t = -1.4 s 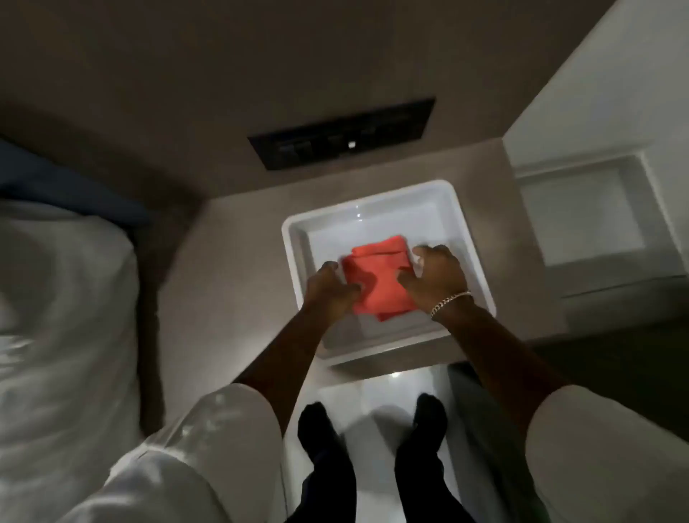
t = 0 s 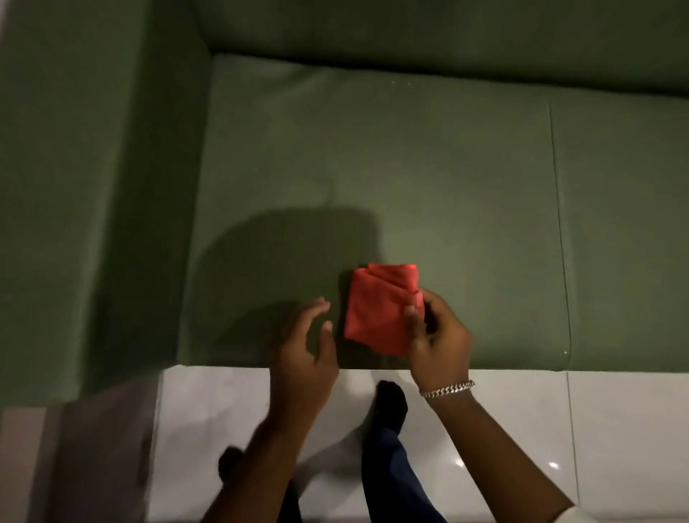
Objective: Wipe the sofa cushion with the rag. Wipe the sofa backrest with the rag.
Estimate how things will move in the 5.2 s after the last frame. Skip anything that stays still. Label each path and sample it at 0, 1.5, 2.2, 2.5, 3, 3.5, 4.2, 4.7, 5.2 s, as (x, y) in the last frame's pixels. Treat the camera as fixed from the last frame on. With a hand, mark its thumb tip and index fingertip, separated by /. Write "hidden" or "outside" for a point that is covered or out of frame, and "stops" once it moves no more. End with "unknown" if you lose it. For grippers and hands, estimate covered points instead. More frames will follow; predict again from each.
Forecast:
folded red rag: (384, 307) (562, 320) outside outside outside outside outside outside outside
left hand: (327, 324)/(328, 306) (481, 318)/(462, 268) (643, 317)/(634, 266) (664, 310)/(657, 261) (669, 278)/(669, 227) (658, 168)/(652, 121) outside outside outside
right hand: (410, 303)/(404, 294) (538, 317)/(547, 294) outside outside outside outside outside outside outside

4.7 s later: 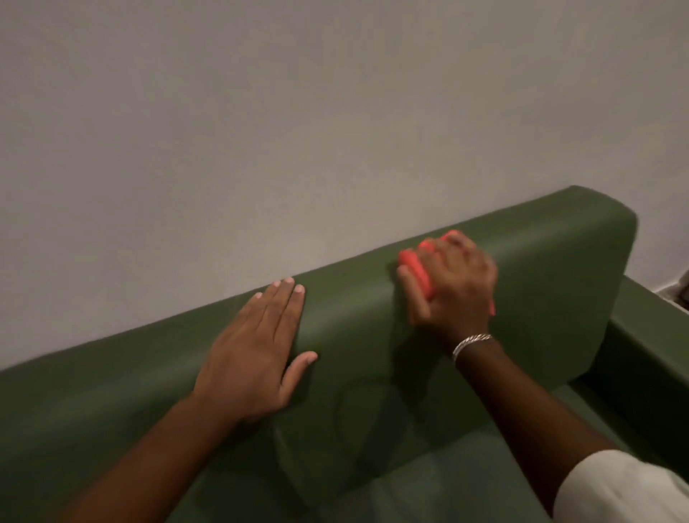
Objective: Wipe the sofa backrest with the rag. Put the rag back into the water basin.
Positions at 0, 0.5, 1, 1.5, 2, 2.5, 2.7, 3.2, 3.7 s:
folded red rag: (445, 273) (301, 332) (28, 434) outside outside outside outside outside hidden
left hand: (313, 352)/(297, 291) (34, 427)/(85, 347) outside outside outside outside outside unknown
right hand: (404, 266)/(416, 255) (252, 314)/(276, 298) outside/(21, 378) outside outside outside outside outside unknown

